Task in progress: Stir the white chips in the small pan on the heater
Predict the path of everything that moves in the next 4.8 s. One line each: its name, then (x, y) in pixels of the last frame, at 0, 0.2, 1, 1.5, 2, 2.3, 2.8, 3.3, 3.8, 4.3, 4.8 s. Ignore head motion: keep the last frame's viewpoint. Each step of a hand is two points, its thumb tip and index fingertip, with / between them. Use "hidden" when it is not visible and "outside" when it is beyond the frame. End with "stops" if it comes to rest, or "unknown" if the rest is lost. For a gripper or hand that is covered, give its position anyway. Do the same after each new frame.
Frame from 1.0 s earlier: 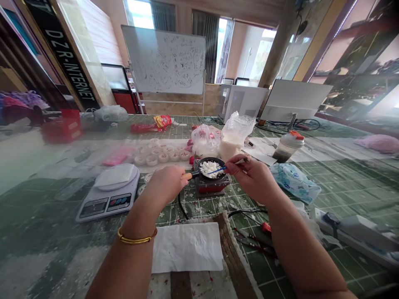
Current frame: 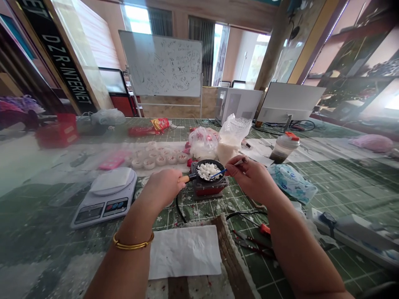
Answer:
thin blue stirring stick: (225, 170) (221, 170) (218, 173) (217, 168) (217, 164) (225, 161) (215, 164) (222, 160) (216, 164) (228, 161) (223, 167)
right hand: (228, 167)/(226, 170) (224, 169)/(223, 171) (223, 171)/(220, 172) (219, 169)/(216, 170) (220, 166)/(215, 164) (226, 161)/(222, 162) (221, 164)/(216, 164) (223, 161)/(218, 162) (222, 164)/(217, 163) (231, 161)/(227, 163) (227, 166)/(224, 170)

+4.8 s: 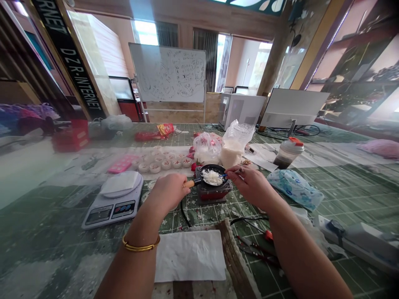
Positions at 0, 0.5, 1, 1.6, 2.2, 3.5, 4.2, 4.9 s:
thin blue stirring stick: (228, 173) (228, 173) (231, 173) (235, 169) (229, 168) (218, 172) (221, 169) (225, 173)
right hand: (232, 172)/(229, 175) (231, 172)/(226, 175) (234, 171)/(232, 177) (238, 167)/(235, 171) (232, 168)/(226, 169) (223, 174)/(218, 173) (226, 170)/(222, 169) (230, 172)/(226, 174)

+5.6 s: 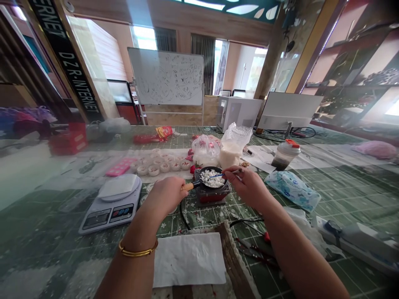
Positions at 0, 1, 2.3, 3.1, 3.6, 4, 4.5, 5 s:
thin blue stirring stick: (223, 174) (231, 173) (224, 174) (230, 169) (221, 171) (218, 175) (232, 167) (228, 173)
right hand: (226, 173)/(222, 173) (235, 170)/(231, 177) (228, 173)/(225, 177) (231, 169)/(227, 171) (225, 171)/(221, 169) (222, 176)/(216, 175) (234, 168)/(229, 170) (233, 170)/(230, 174)

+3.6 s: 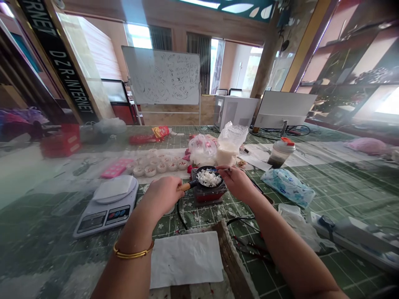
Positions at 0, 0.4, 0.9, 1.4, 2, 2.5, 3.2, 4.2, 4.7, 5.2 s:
thin blue stirring stick: (218, 170) (215, 175) (228, 166) (225, 172) (218, 175) (221, 172) (227, 174) (218, 174) (214, 177) (222, 173)
right hand: (222, 170)/(218, 168) (218, 175)/(213, 175) (230, 167)/(226, 169) (230, 169)/(227, 173) (224, 173)/(220, 176) (223, 172)/(219, 172) (228, 170)/(225, 176) (223, 173)/(218, 174) (220, 175)/(216, 176) (225, 172)/(221, 175)

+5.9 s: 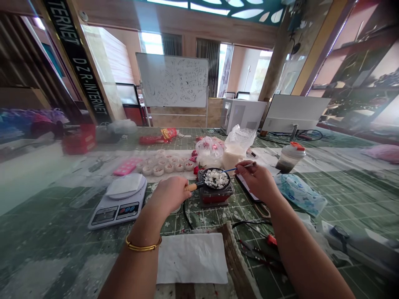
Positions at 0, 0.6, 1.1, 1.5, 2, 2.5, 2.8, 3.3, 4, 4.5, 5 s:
thin blue stirring stick: (235, 169) (229, 173) (231, 168) (220, 171) (223, 177) (221, 178) (231, 175) (231, 172) (224, 175) (229, 169) (220, 173)
right hand: (237, 168)/(235, 169) (232, 172)/(228, 175) (233, 168)/(230, 169) (225, 173)/(220, 171) (225, 176)/(221, 178) (226, 177)/(222, 178) (234, 172)/(230, 179) (235, 170)/(231, 174) (227, 175)/(223, 175) (231, 169)/(227, 171) (224, 173)/(220, 173)

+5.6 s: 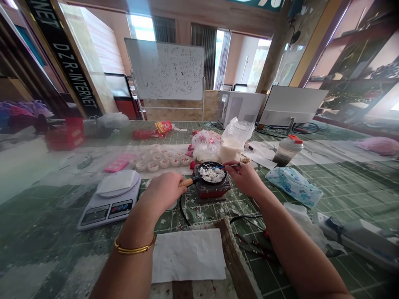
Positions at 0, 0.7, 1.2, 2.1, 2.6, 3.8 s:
thin blue stirring stick: (224, 165) (226, 163) (228, 159) (224, 165) (228, 168) (231, 171)
right hand: (228, 165)/(224, 167) (231, 161)/(229, 162) (232, 160)/(229, 159) (229, 163)/(226, 163) (231, 166)/(227, 168) (239, 167)/(235, 171)

